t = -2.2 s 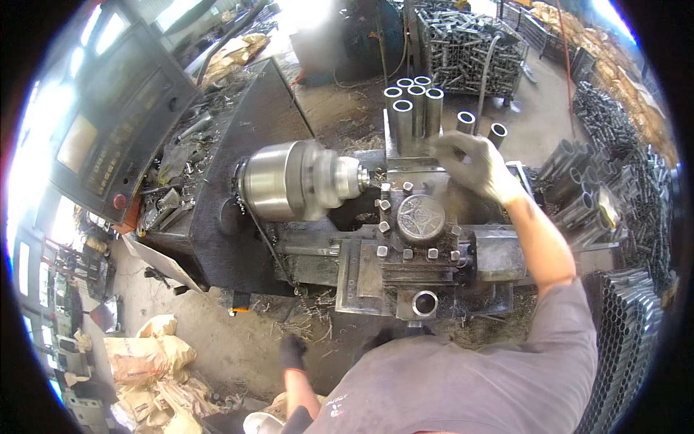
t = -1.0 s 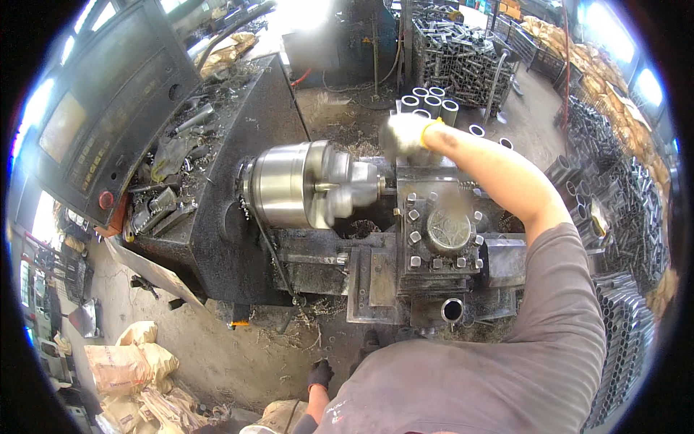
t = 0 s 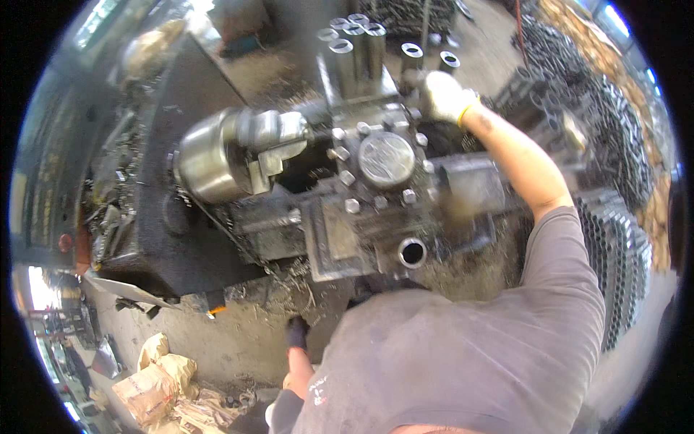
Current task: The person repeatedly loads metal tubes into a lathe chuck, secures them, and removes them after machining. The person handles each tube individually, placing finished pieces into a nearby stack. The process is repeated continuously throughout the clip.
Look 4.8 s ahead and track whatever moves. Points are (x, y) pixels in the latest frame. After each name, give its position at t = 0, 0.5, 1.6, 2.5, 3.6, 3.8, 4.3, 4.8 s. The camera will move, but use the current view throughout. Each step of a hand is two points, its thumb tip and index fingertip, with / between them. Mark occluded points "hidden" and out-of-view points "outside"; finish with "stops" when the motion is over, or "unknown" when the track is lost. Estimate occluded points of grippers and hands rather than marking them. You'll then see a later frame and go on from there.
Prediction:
short steel tube: (410, 254) (386, 260) (316, 133) (311, 129) (311, 129) hidden hidden hidden
short steel tube: (377, 113) (377, 113) (377, 113) (398, 85) (406, 272) (408, 274) outside outside
left hand: (302, 318)/(304, 320) (313, 313)/(309, 309) (215, 328)/(227, 325) (179, 317)/(167, 320) (336, 351)/(332, 353) (367, 392)/(366, 393) (387, 408)/(389, 404) (456, 390)/(457, 386)
right hand: (412, 106)/(409, 92) (409, 259)/(395, 241) (334, 140)/(331, 129) (407, 100)/(409, 91) (390, 271)/(395, 252) (392, 273)/(394, 256) (355, 431)/(337, 428) outside

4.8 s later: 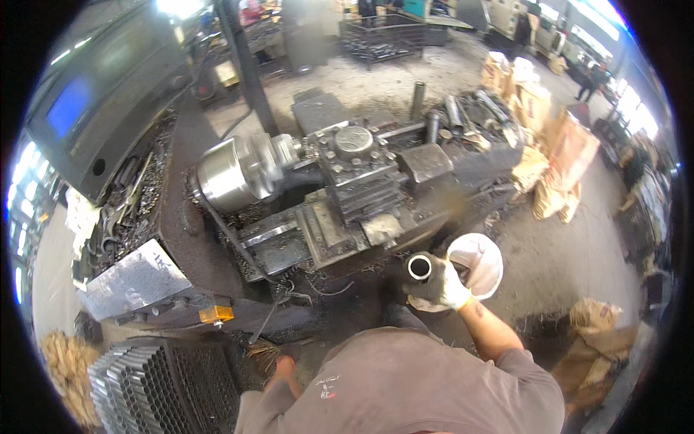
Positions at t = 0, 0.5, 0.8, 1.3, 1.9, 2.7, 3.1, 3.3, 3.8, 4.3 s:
short steel tube: (419, 270) (387, 214) (386, 208) (386, 208) (386, 208) (386, 208) (386, 208) (386, 208) (377, 212) (315, 117)
short shiny steel tube: (297, 148) (297, 148) (297, 148) (297, 148) (297, 148) (323, 105) (463, 152) (481, 240) hidden hidden
left hand: (301, 343)/(298, 340) (246, 356)/(246, 358) (221, 339)/(214, 345) (270, 346)/(273, 347) (326, 372)/(327, 372) (330, 363)/(332, 365) (304, 338)/(305, 340) (299, 326)/(301, 329) (310, 331)/(311, 335) (311, 357)/(309, 359)
right hand: (408, 289)/(411, 264) (387, 228)/(383, 206) (397, 156)/(386, 148) (312, 152)/(307, 159) (323, 137)/(319, 134) (341, 128)/(336, 118) (461, 186)/(462, 179) (476, 255)/(481, 257) (378, 218)/(372, 193) (354, 119)/(340, 109)

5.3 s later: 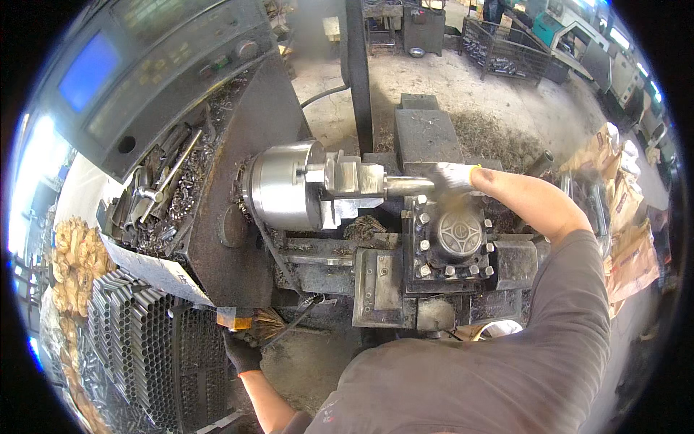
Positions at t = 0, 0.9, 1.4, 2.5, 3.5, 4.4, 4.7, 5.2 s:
short steel tube: (409, 186) (408, 184) (394, 188) (385, 197) hidden hidden hidden hidden
left hand: (227, 331)/(237, 323) (226, 329)/(237, 322) (223, 330)/(235, 335) (223, 192)/(197, 170) outside outside unknown
right hand: (433, 191)/(432, 183) (429, 195)/(435, 191) (406, 205)/(413, 202) (428, 306)/(420, 293) (332, 409)/(328, 403) outside outside outside

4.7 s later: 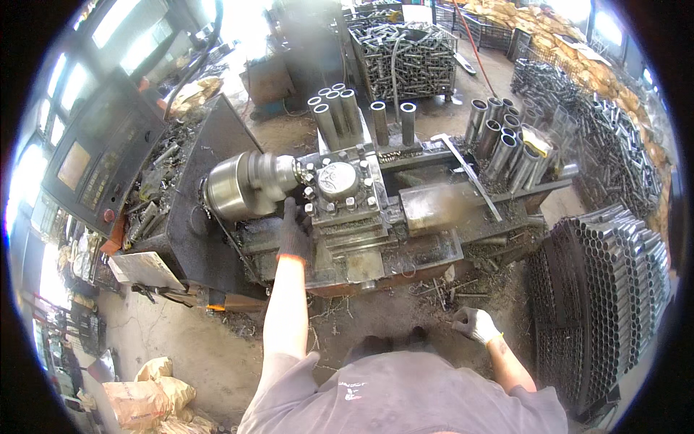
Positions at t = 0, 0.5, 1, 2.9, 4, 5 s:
short steel tube: hidden (303, 173) hidden (309, 171) (345, 169) (345, 169)
dark steel tube: (326, 127) (326, 127) (326, 127) (326, 127) (318, 129) (281, 167)
left hand: (290, 202)/(307, 203) (312, 180)/(317, 183) (300, 162)/(299, 168) (305, 174)/(303, 159) (285, 251)/(277, 235) (211, 332)/(223, 334)
right hand: (452, 325)/(455, 319) (426, 300)/(428, 294) (441, 233)/(442, 227) (328, 182)/(322, 185) (329, 143)/(337, 131) (304, 177)/(300, 169)

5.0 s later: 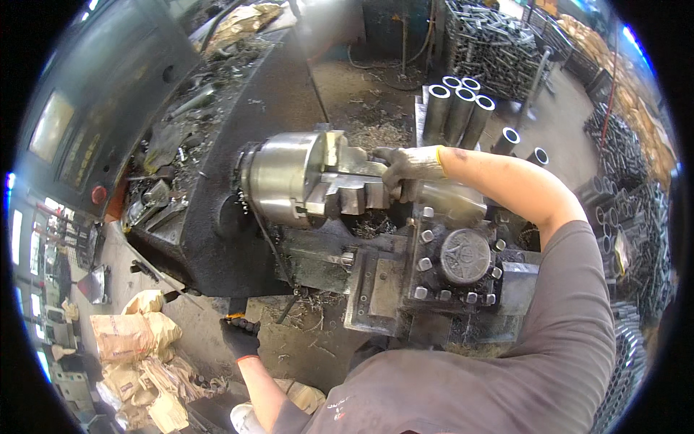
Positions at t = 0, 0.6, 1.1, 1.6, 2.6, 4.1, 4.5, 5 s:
short steel tube: (447, 196) (474, 160) (589, 249) (485, 381) outside outside stops
dark steel tube: (367, 168) (395, 187) (395, 187) (395, 187) hidden hidden hidden hidden
left hand: (220, 319)/(234, 326) (222, 311)/(231, 313) (138, 154)/(121, 141) (387, 354)/(381, 316) outside outside outside outside
right hand: (394, 192)/(382, 167) (482, 185)/(488, 169) (593, 252)/(595, 214) (465, 391)/(460, 379) outside outside outside outside

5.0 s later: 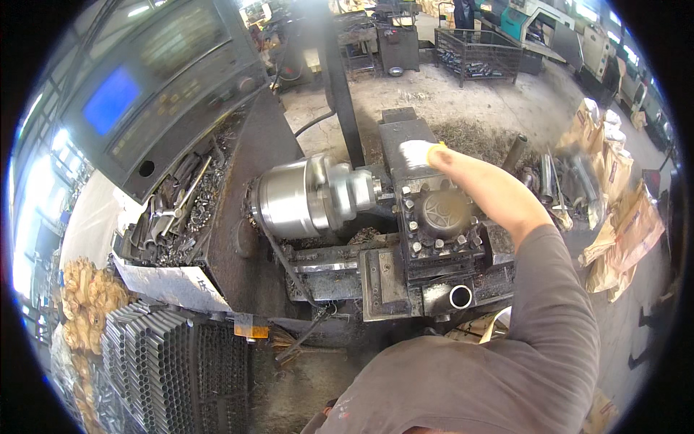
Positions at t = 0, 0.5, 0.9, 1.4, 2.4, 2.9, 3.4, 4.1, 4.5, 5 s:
short steel tube: (452, 301) (452, 301) (452, 301) (452, 301) (405, 173) (389, 189) (376, 188) (376, 188) hidden hidden
short steel tube: (378, 189) (378, 188) (454, 151) (529, 331) hidden hidden hidden hidden hidden hidden
left hand: (344, 392)/(339, 390) (348, 369)/(345, 364) (341, 373)/(339, 369) (340, 339)/(339, 335) (287, 354)/(289, 354) (243, 344)/(250, 336) (250, 344)/(253, 342) (233, 118)/(211, 96) (333, 306)/(323, 293) outside
right hand: (400, 173)/(397, 170) (401, 191)/(391, 190) (457, 166)/(455, 142) (533, 322)/(539, 322) (438, 180)/(436, 171) (407, 196)/(400, 189) (412, 175)/(402, 143) (512, 332)/(511, 337) (467, 337)/(467, 342) (359, 357)/(358, 352)

